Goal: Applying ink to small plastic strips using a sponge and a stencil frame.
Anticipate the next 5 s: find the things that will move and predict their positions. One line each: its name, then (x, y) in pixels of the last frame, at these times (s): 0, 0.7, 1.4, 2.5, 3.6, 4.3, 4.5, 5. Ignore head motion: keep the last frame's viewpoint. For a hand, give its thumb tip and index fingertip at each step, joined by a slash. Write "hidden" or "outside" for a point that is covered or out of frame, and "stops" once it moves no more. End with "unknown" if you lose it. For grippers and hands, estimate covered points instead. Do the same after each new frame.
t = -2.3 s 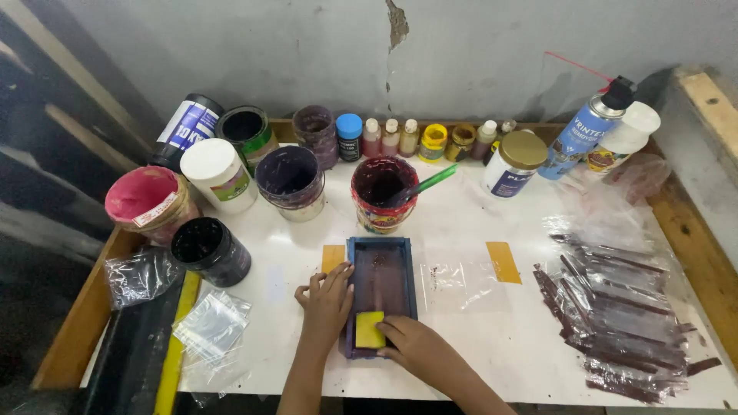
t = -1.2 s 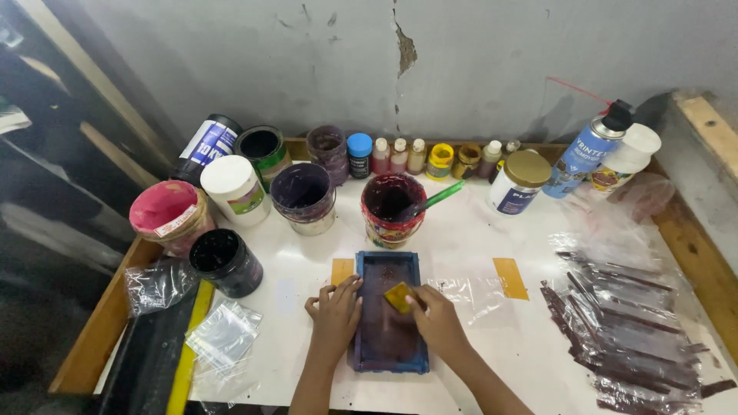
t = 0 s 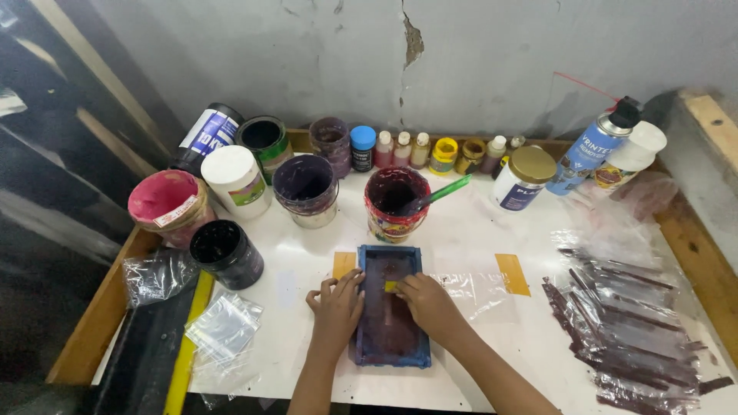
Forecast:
yellow sponge squeegee: (394, 287) (398, 303) (399, 275) (394, 305) (395, 267) (397, 277) (395, 279) (393, 288)
right hand: (402, 294)/(393, 287) (406, 305)/(401, 301) (403, 270)/(402, 265) (405, 308)/(396, 303) (401, 270)/(397, 266) (402, 278)/(401, 274) (398, 281)/(397, 277) (398, 292)/(396, 290)

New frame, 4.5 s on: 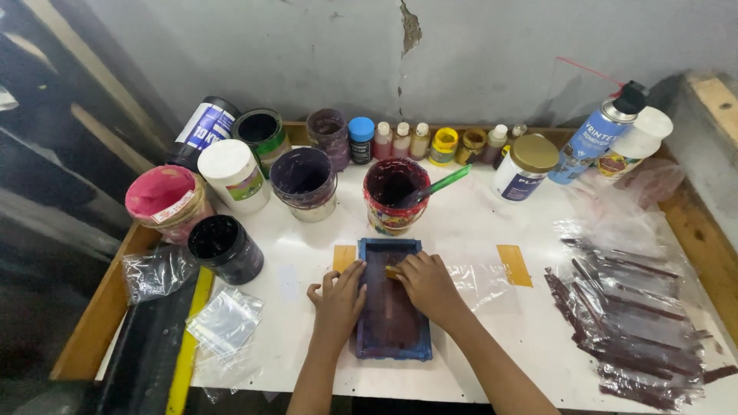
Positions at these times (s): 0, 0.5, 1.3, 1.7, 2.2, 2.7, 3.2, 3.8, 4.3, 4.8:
yellow sponge squeegee: (395, 272) (394, 281) (398, 273) (393, 293) (396, 313) (396, 260) (396, 268) (392, 293) (400, 284) (391, 306)
right hand: (399, 274)/(397, 270) (399, 285)/(397, 283) (404, 272)/(402, 270) (404, 299)/(394, 296) (409, 316)/(400, 314) (399, 259)/(401, 258) (401, 261)/(398, 262) (412, 296)/(397, 295) (405, 282)/(404, 279) (402, 305)/(395, 304)

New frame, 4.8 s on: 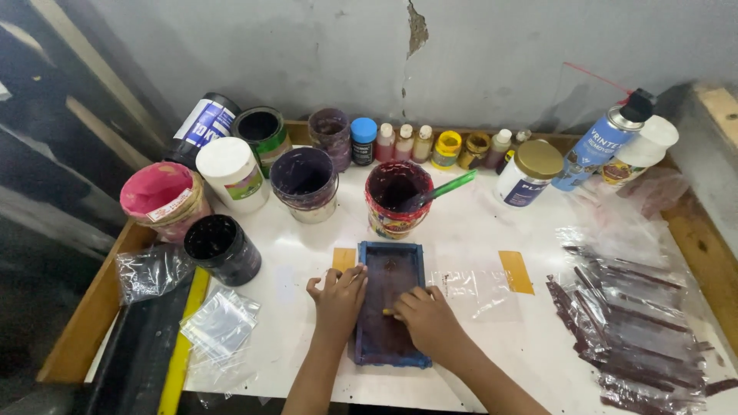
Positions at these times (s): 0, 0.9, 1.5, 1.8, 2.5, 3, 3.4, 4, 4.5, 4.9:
yellow sponge squeegee: (392, 312) (401, 309) (398, 277) (393, 298) (393, 274) (393, 276) (395, 320) (390, 318) (391, 302) (399, 304)
right hand: (403, 312)/(395, 310) (409, 322)/(401, 313) (402, 281)/(400, 276) (407, 305)/(393, 300) (397, 276)/(394, 276) (398, 276)/(393, 272) (409, 322)/(396, 321) (404, 320)/(390, 318) (405, 305)/(394, 303) (410, 305)/(405, 302)

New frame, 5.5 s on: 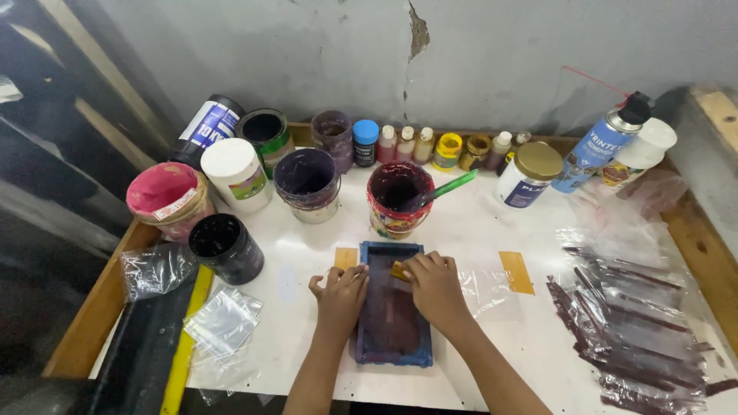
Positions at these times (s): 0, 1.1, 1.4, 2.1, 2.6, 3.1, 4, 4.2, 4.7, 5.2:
yellow sponge squeegee: (401, 271) (398, 335) (399, 286) (397, 334) (395, 301) (405, 340) (350, 380) stops
blue stencil frame: (393, 303) (393, 303) (393, 303) (393, 303) (393, 303) (393, 303) (393, 302) (391, 301) (308, 313) (290, 331)
left hand: (367, 277)/(366, 273) (365, 278)/(367, 270) (366, 278)/(367, 271) (365, 277)/(367, 270) (365, 277)/(366, 271) (368, 286)/(367, 267) (369, 321)/(360, 318) (362, 321)/(354, 319) (278, 349)/(266, 345) (264, 369)/(247, 371)
right hand: (408, 272)/(404, 269) (416, 339)/(399, 335) (407, 287)/(402, 284) (411, 343)/(395, 336) (402, 307)/(393, 304) (407, 351)/(401, 334) (444, 328)/(436, 311) (444, 325)/(437, 311) (433, 333)/(424, 311) (370, 341)/(370, 318)

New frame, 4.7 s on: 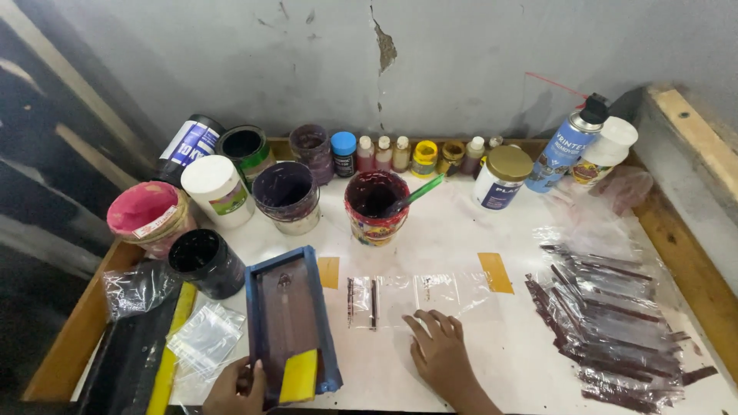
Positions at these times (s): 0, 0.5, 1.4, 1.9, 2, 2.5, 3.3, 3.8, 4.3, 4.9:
blue stencil frame: (291, 325) (274, 345) (285, 345) (300, 340) (307, 335) (301, 338) (304, 337) (308, 343) (321, 337) (326, 338)
left hand: (261, 363)/(250, 360) (248, 385)/(232, 388) (259, 383)/(245, 385) (276, 372)/(265, 378) (283, 371)/(269, 374) (275, 376)/(262, 377) (276, 375)/(269, 374) (284, 375)/(277, 380) (300, 365)/(298, 376) (304, 370)/(294, 374)
right hand: (415, 339)/(405, 317) (353, 350)/(352, 327) (351, 354)/(346, 328) (453, 344)/(455, 318) (460, 348)/(457, 321) (468, 349)/(465, 319) (463, 337)/(465, 307) (405, 300)/(396, 279) (500, 317)/(506, 308) (509, 324)/(509, 327)

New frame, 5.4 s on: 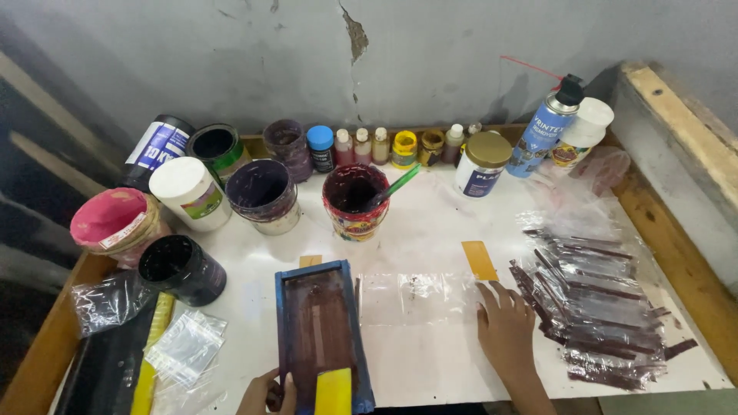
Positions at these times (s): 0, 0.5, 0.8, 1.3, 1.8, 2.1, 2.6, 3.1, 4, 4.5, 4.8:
yellow sponge squeegee: (333, 392) (333, 392) (333, 392) (333, 392) (333, 392) (333, 392) (333, 392) (333, 392) (333, 392) (333, 392) (419, 343)
blue stencil frame: (321, 339) (373, 315) (359, 315) (395, 308) (411, 301) stops
clear plastic strip: (413, 299) (460, 297) stops
left hand: (296, 373)/(284, 375) (343, 345)/(332, 338) (330, 349)/(318, 340) (366, 334)/(358, 328) (382, 322)/(376, 320) (383, 323)/(376, 321) (382, 324)/(374, 321) (386, 326)/(375, 320) (390, 335)/(378, 303) (400, 356)/(377, 303) (385, 338)/(377, 306)
right hand: (482, 308)/(480, 286) (477, 317)/(473, 294) (485, 309)/(479, 286) (488, 307)/(488, 286) (445, 332)/(450, 306) (443, 333)/(446, 308) (438, 336)/(442, 311) (440, 338)/(442, 314) (440, 339)/(443, 314) (437, 343)/(442, 315) (421, 369)/(421, 343)

